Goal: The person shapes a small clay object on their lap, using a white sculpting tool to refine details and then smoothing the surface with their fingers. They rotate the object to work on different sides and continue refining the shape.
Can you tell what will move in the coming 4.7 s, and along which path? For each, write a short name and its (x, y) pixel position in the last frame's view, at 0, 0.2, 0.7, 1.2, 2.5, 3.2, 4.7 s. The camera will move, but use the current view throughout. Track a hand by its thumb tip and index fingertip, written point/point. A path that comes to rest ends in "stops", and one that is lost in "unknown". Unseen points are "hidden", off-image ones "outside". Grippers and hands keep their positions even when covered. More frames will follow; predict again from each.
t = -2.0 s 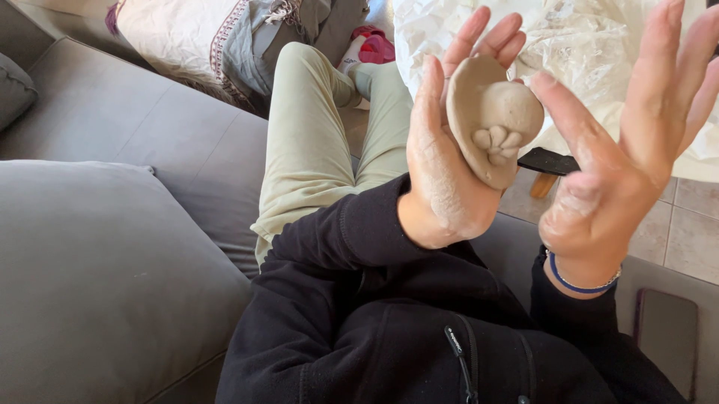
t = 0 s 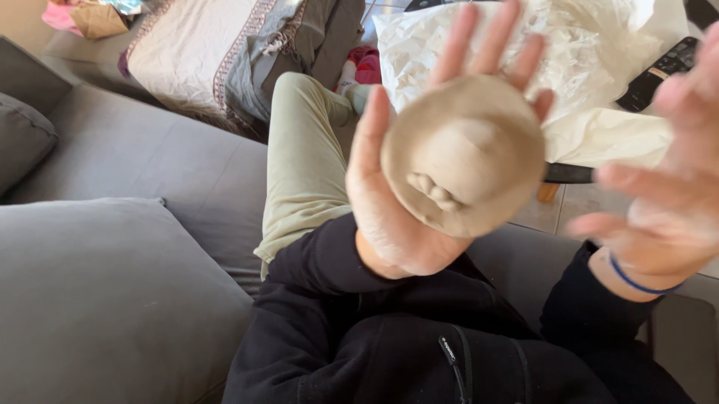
clay hat with flower: (464, 156) (460, 164) (509, 174) (512, 169) (568, 168) (563, 208) (570, 196)
left hand: (372, 77)/(484, 11) (360, 95)/(450, 13) (402, 98)/(503, 59) (409, 103)/(506, 69) (570, 209)/(563, 93) (569, 282)/(580, 102) (567, 288)/(563, 89)
right hand: (595, 224)/(611, 160) (486, 232)/(500, 212) (542, 225)/(553, 194) (555, 191)/(593, 181) (621, 204)/(669, 175) (607, 244)/(652, 234) (556, 232)/(694, 194)

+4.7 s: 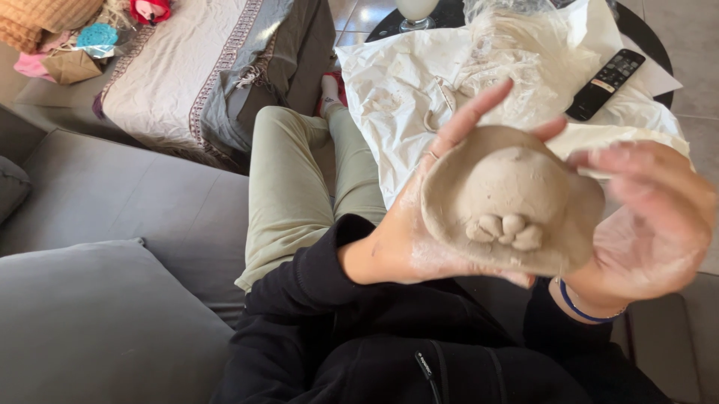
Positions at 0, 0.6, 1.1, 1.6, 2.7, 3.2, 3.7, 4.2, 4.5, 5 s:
clay hat with flower: (511, 201) (547, 215) (554, 235) (528, 227) (509, 171) (552, 215) (547, 231) (630, 244) (604, 260) (595, 289)
left hand: (511, 286)/(499, 104) (521, 272)/(497, 113) (519, 306)/(502, 122) (498, 296)/(501, 115) (491, 224)/(450, 82) (504, 233)/(486, 107) (511, 228)/(513, 128) (514, 249)/(530, 193) (512, 258)/(537, 246) (502, 282)/(531, 285)
right hand: (505, 234)/(611, 191) (557, 283)/(640, 263) (562, 296)/(656, 298) (528, 284)/(642, 297) (537, 214)/(565, 193) (546, 273)/(614, 267) (541, 273)/(615, 217) (593, 229)/(686, 185) (587, 241)/(717, 207) (595, 287)/(699, 267)

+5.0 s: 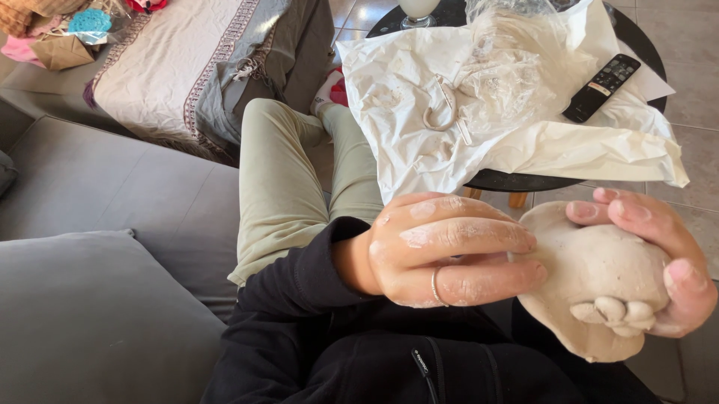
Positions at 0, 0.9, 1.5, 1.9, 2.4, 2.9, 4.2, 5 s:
clay hat with flower: (595, 278) (607, 257) (568, 191) (564, 196) (624, 228) (599, 262) (527, 132) (565, 160)
left hand: (508, 269)/(538, 270) (521, 233)/(558, 184) (524, 213)/(552, 207) (514, 218)/(551, 210) (527, 218)/(554, 195) (515, 224)/(535, 220) (456, 143)/(519, 123) (456, 142)/(537, 134)
right hand: (592, 279)/(694, 259) (587, 240)/(654, 214) (542, 196)/(610, 134) (517, 212)/(607, 144) (675, 254)/(655, 164) (647, 273)/(640, 214) (532, 117)/(551, 88) (609, 199)/(685, 95)

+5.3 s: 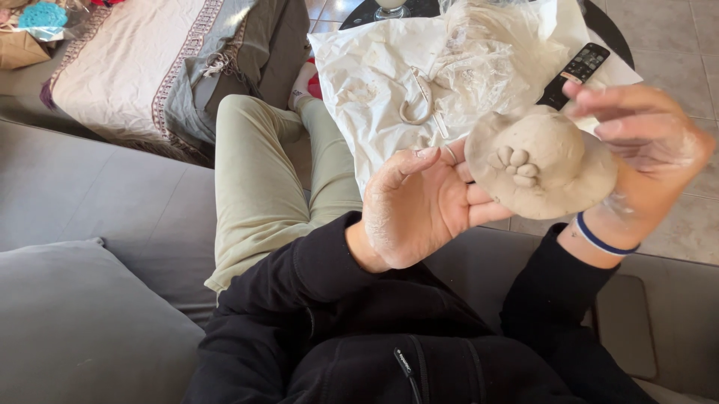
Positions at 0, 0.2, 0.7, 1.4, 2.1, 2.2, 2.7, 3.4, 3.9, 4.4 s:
clay hat with flower: (539, 163) (540, 164) (539, 165) (492, 122) (522, 141) (521, 138) (513, 130) (534, 144) (548, 160) (503, 141)
left hand: (427, 146)/(502, 137) (426, 146)/(500, 141) (422, 146)/(502, 140) (396, 123)/(463, 102) (460, 154)/(493, 130) (459, 157)/(491, 128) (441, 154)/(478, 118) (460, 179)/(484, 140) (466, 191)/(492, 138) (439, 164)/(460, 113)
right hand: (573, 148)/(610, 109) (574, 135)/(600, 137) (563, 153)/(606, 155) (523, 151)/(556, 134) (576, 146)/(590, 157) (577, 151)/(612, 148) (526, 177)/(544, 188) (522, 205)/(542, 215) (544, 220)/(555, 231) (505, 198)/(503, 206)

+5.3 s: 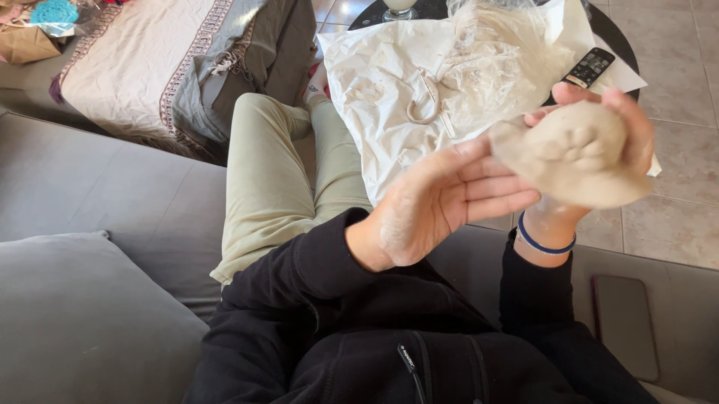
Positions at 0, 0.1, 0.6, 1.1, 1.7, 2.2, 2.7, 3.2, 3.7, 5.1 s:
clay hat with flower: (573, 154) (599, 140) (556, 168) (545, 205) (552, 232) (550, 191) (544, 191) (502, 222) (510, 233) (531, 248)
left hand: (461, 131)/(518, 137) (480, 152)/(529, 140) (502, 197)/(530, 191) (480, 220)/(508, 207) (492, 241)/(512, 238) (510, 230)/(533, 213) (502, 214)/(529, 210) (520, 262)/(540, 203) (514, 263)/(538, 218) (509, 237)/(559, 236)
right hand: (619, 161)/(619, 100) (671, 152)/(622, 92) (566, 165)/(607, 119) (542, 195)/(606, 145) (556, 194)/(647, 199) (530, 209)/(600, 154) (521, 205)/(582, 153) (495, 217)/(516, 168) (509, 228)/(531, 183) (546, 216)/(594, 201)

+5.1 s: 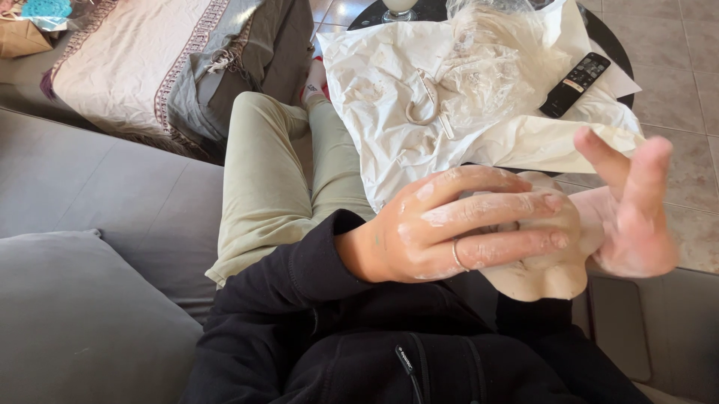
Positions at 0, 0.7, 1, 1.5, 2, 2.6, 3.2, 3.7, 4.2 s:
clay hat with flower: (534, 241) (531, 251) (533, 258) (528, 257) (533, 256) (536, 259) (541, 263) (580, 260) (574, 261)
left hand: (513, 229)/(565, 227) (513, 264)/(538, 273) (497, 257)/(506, 271) (484, 277)/(489, 308) (496, 265)/(502, 290) (498, 272)/(505, 294) (507, 272)/(515, 295) (527, 229)/(541, 181) (502, 226)/(529, 204)
right hand: (548, 210)/(596, 195) (560, 252)/(599, 237) (538, 227)/(559, 234) (519, 248)/(542, 227) (526, 233)/(567, 219) (550, 249)/(567, 241) (526, 265)/(554, 261) (593, 285)/(643, 210) (572, 254)/(628, 203)

